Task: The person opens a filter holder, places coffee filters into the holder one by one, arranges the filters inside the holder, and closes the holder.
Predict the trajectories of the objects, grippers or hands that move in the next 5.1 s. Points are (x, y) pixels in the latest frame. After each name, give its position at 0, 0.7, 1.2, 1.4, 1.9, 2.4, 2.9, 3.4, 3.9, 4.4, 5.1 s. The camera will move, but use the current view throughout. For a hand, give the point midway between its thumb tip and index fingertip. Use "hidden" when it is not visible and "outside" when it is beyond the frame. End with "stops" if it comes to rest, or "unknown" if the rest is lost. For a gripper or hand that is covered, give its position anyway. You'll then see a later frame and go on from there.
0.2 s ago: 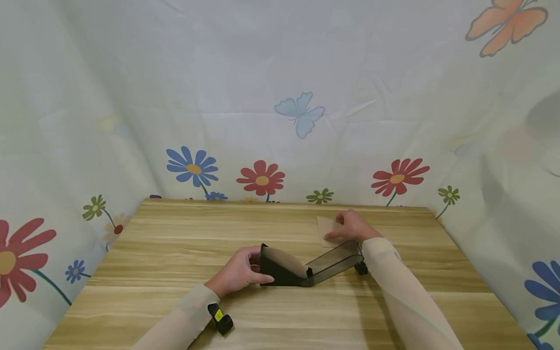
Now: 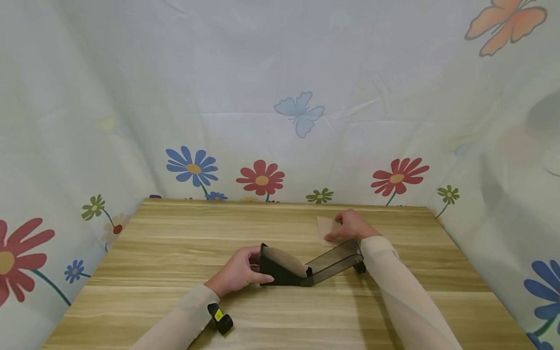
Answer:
brown paper coffee filter: (332, 229) (331, 228) (331, 227) (332, 226) (333, 227) (337, 226) (336, 222) (336, 216) (334, 211) (334, 207) (324, 213)
right hand: (333, 226) (333, 226) (333, 224) (334, 224) (336, 225) (344, 223) (344, 217) (342, 215) (336, 209) (337, 206) (330, 213)

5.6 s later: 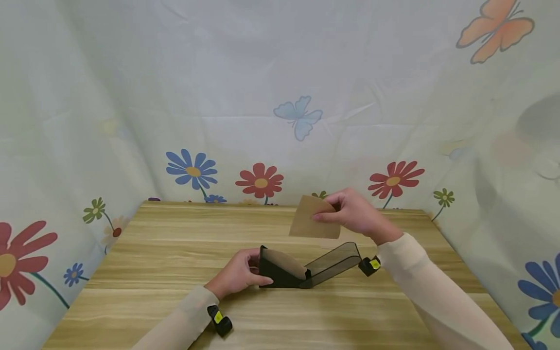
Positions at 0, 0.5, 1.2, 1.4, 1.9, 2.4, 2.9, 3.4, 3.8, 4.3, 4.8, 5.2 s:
brown paper coffee filter: (314, 219) (306, 229) (296, 246) (294, 250) (290, 256) (287, 259) (283, 260) (281, 260) (279, 260) (279, 262) stops
right hand: (321, 220) (319, 228) (304, 245) (298, 249) (291, 254) (289, 259) (288, 265) (289, 268) (289, 270) (286, 274) (286, 273) (290, 261)

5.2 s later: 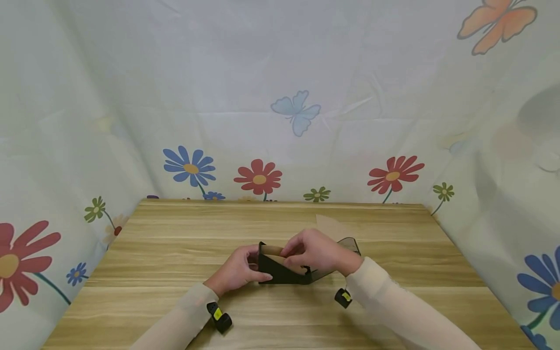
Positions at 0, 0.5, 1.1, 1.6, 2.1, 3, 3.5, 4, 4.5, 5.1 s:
right hand: (288, 258) (312, 225) (334, 219) (330, 222) (331, 224) (334, 225) (335, 228) (334, 227) (334, 222) (335, 222)

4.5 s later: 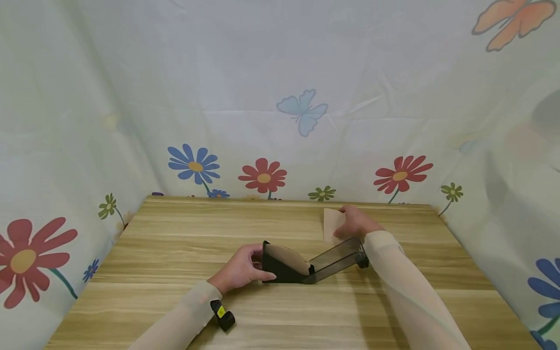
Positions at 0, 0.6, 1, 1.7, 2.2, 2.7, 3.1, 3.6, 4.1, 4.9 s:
brown paper coffee filter: (335, 225) (337, 224) (340, 224) (335, 219) (332, 218) (327, 218) (318, 223) (306, 238) (297, 252) (290, 258)
right hand: (339, 221) (341, 222) (345, 220) (344, 214) (343, 214) (335, 216) (325, 221) (315, 236) (299, 247) (291, 256)

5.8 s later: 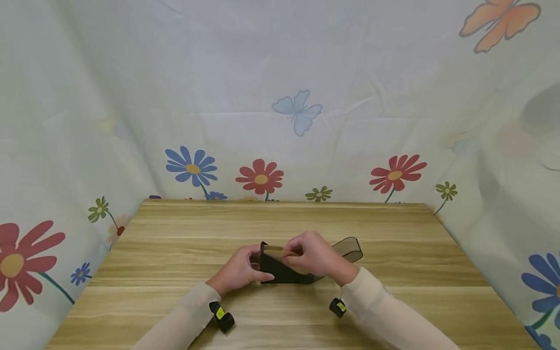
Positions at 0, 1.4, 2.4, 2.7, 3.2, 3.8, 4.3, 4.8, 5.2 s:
right hand: (286, 259) (287, 261) (293, 256) (300, 248) (315, 232) (332, 232) (346, 244) (347, 247) (342, 244)

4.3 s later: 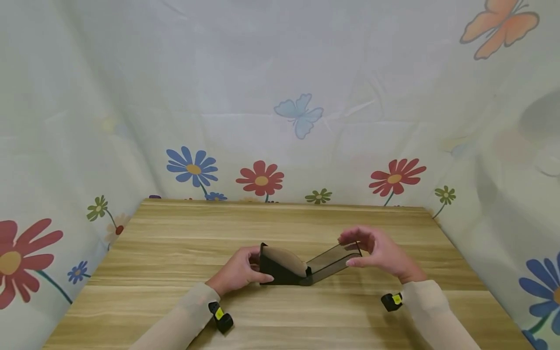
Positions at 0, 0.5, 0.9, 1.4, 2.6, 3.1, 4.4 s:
right hand: (346, 246) (347, 249) (342, 246) (333, 244) (281, 244) (271, 248) (269, 247)

